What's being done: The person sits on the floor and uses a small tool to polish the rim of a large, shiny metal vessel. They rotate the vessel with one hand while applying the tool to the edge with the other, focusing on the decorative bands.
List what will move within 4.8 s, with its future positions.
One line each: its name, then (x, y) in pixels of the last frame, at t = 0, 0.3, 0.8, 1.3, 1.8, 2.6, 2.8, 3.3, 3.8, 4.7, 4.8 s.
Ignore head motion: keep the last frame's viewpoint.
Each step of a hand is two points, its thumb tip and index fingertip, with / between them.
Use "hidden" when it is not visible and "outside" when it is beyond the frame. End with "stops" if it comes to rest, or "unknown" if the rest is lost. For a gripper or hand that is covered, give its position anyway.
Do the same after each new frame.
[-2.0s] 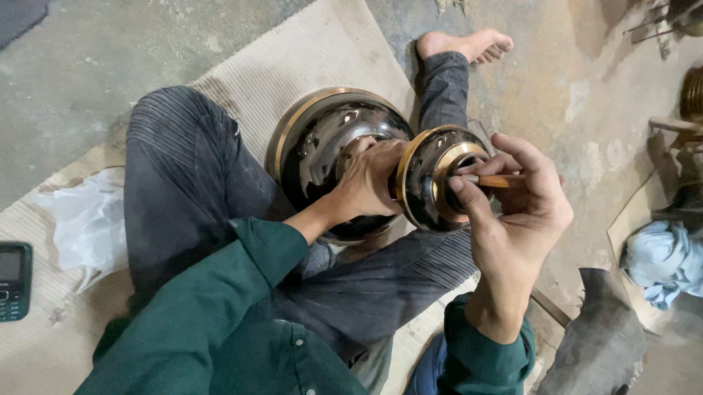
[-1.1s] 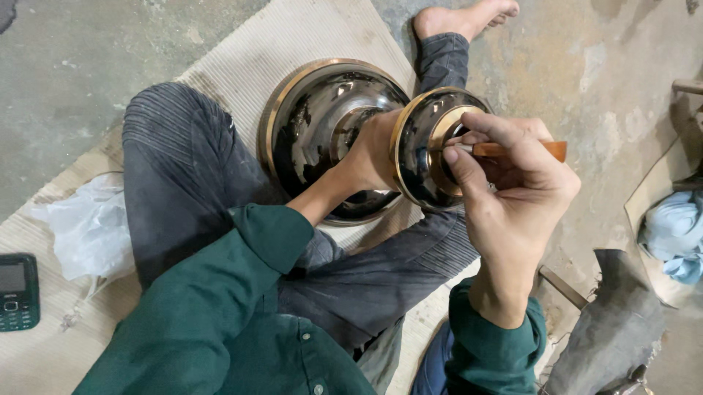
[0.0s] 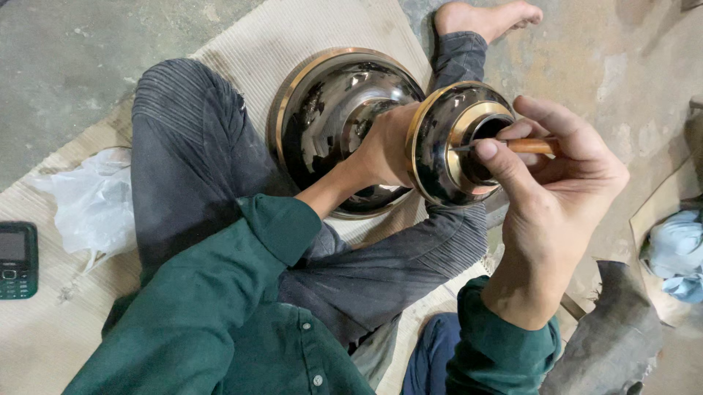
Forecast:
small orange-handled tool: (525, 146) (525, 149) (511, 150) (512, 158) (514, 164) (521, 161) (522, 161) (519, 164) (524, 165) (528, 131) (527, 130)
left hand: (440, 182)/(441, 121) (441, 177)/(442, 120) (444, 176)/(450, 118) (442, 176)/(449, 121) (441, 178)/(449, 117) (439, 175)/(442, 120) (442, 168)/(440, 119) (443, 175)/(441, 113) (440, 178)/(433, 124) (436, 177)/(455, 123) (443, 172)/(447, 128)
right hand: (482, 138)/(518, 105) (484, 142)/(517, 112) (467, 134)/(490, 121) (471, 145)/(477, 143) (467, 150)/(478, 157) (483, 162)/(481, 165) (476, 158)/(482, 169) (471, 170)/(478, 183) (477, 172)/(484, 188) (487, 129)/(488, 135) (481, 121)/(488, 135)

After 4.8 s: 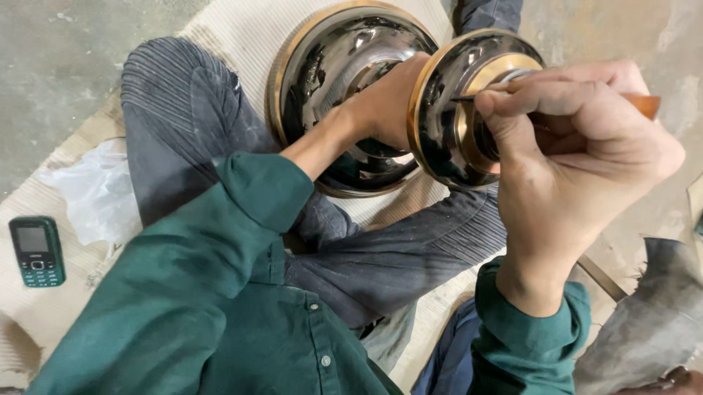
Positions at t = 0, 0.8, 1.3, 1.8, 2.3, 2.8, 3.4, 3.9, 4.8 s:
small orange-handled tool: (555, 104) (554, 107) (554, 103) (553, 108) (555, 116) (556, 127) (558, 129) (560, 93) (556, 92)
left hand: (454, 152)/(460, 100) (457, 154)/(448, 106) (460, 156)/(448, 110) (459, 153)/(452, 106) (458, 155)/(456, 105) (455, 152)/(452, 102) (472, 155)/(452, 71) (455, 151)/(455, 106) (460, 147)/(449, 99)
right hand: (495, 94)/(503, 113) (493, 97)/(507, 119) (497, 96)/(504, 117) (494, 110)/(502, 126) (495, 125)/(504, 139) (501, 129)/(510, 155) (501, 129)/(507, 153) (500, 89)/(508, 112) (497, 93)/(503, 113)

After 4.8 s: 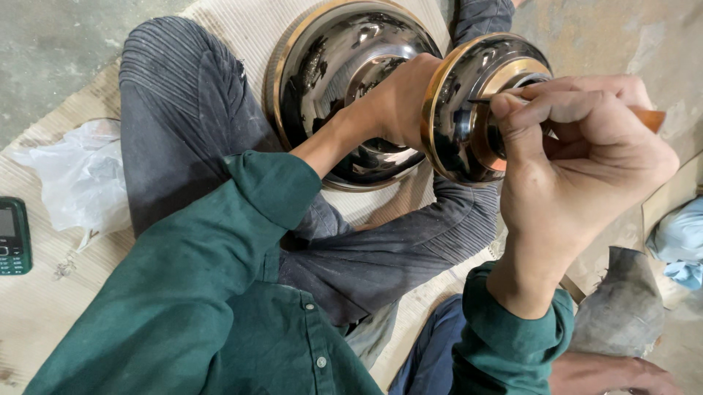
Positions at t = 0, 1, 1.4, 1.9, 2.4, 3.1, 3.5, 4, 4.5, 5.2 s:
small orange-handled tool: (566, 110) (565, 118) (566, 123) (565, 128) (569, 122) (563, 115) (563, 119) (564, 124) (562, 127) (563, 104)
left hand: (459, 153)/(450, 107) (455, 152)/(452, 105) (460, 148)/(457, 106) (470, 151)/(476, 81) (472, 134)/(449, 95) (456, 153)/(464, 95) (455, 152)/(461, 96) (458, 154)/(462, 93) (459, 158)/(469, 86) (452, 147)/(450, 93)
right hand: (508, 106)/(515, 125) (503, 123)/(515, 135) (514, 130)/(514, 150) (507, 129)/(513, 155) (509, 121)/(517, 135) (504, 103)/(516, 128) (508, 116)/(515, 128) (511, 130)/(513, 149) (507, 133)/(514, 153) (505, 93)/(514, 112)

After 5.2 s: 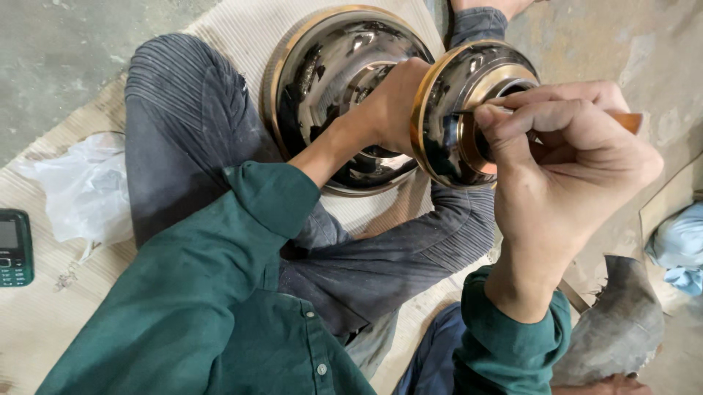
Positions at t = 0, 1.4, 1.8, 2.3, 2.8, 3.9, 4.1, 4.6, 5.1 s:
small orange-handled tool: (549, 116) (548, 129) (550, 132) (551, 129) (548, 118) (550, 132) (549, 132) (548, 115) (547, 121)
left hand: (448, 157)/(445, 104) (451, 158)/(445, 110) (452, 156)/(443, 107) (466, 132)/(446, 96) (452, 155)/(448, 99) (453, 151)/(438, 105) (461, 146)/(440, 83) (449, 156)/(447, 104) (449, 157)/(439, 108)
right hand: (494, 106)/(503, 124) (500, 131)/(498, 153) (500, 135)/(501, 157) (496, 125)/(498, 144) (493, 114)/(501, 135) (498, 138)/(500, 158) (496, 136)/(502, 155) (487, 106)/(504, 124) (490, 119)/(502, 139)

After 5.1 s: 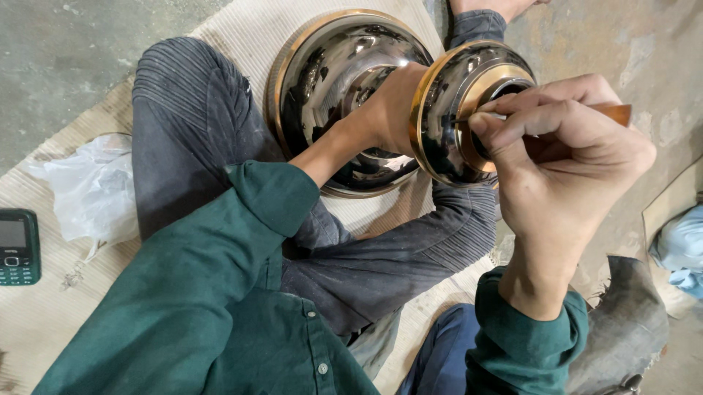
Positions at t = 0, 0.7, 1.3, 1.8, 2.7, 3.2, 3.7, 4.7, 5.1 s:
left hand: (449, 156)/(440, 107) (448, 154)/(446, 106) (448, 151)/(440, 111) (451, 150)/(436, 108) (446, 147)/(436, 108) (449, 147)/(432, 110) (447, 145)/(430, 109) (451, 141)/(422, 102) (453, 143)/(422, 105)
right hand: (488, 115)/(499, 134) (484, 114)/(495, 131) (490, 133)/(496, 150) (500, 137)/(500, 157) (485, 106)/(493, 131) (497, 124)/(494, 137) (500, 134)/(494, 148) (484, 102)/(490, 128) (485, 116)/(494, 135)

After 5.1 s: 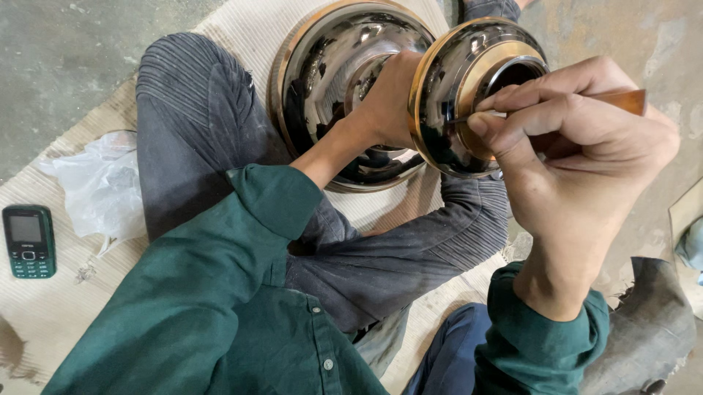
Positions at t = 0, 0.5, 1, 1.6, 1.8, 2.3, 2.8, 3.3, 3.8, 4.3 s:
small orange-handled tool: (548, 109) (549, 115) (551, 116) (549, 97) (547, 97) (549, 98) (551, 100) (552, 104) (554, 109) (554, 91)
left hand: (459, 138)/(427, 98) (459, 137)/(435, 93) (458, 134)/(425, 102) (446, 136)/(447, 86) (452, 138)/(445, 79) (454, 134)/(446, 74) (452, 136)/(441, 79) (454, 136)/(444, 79) (462, 138)/(444, 61) (457, 138)/(433, 93)
right hand: (488, 107)/(497, 127) (498, 129)/(497, 147) (503, 127)/(498, 148) (489, 93)/(496, 120) (490, 103)/(496, 125) (503, 104)/(499, 115) (503, 116)/(498, 129) (501, 122)/(499, 138) (503, 122)/(501, 142) (503, 98)/(502, 110)

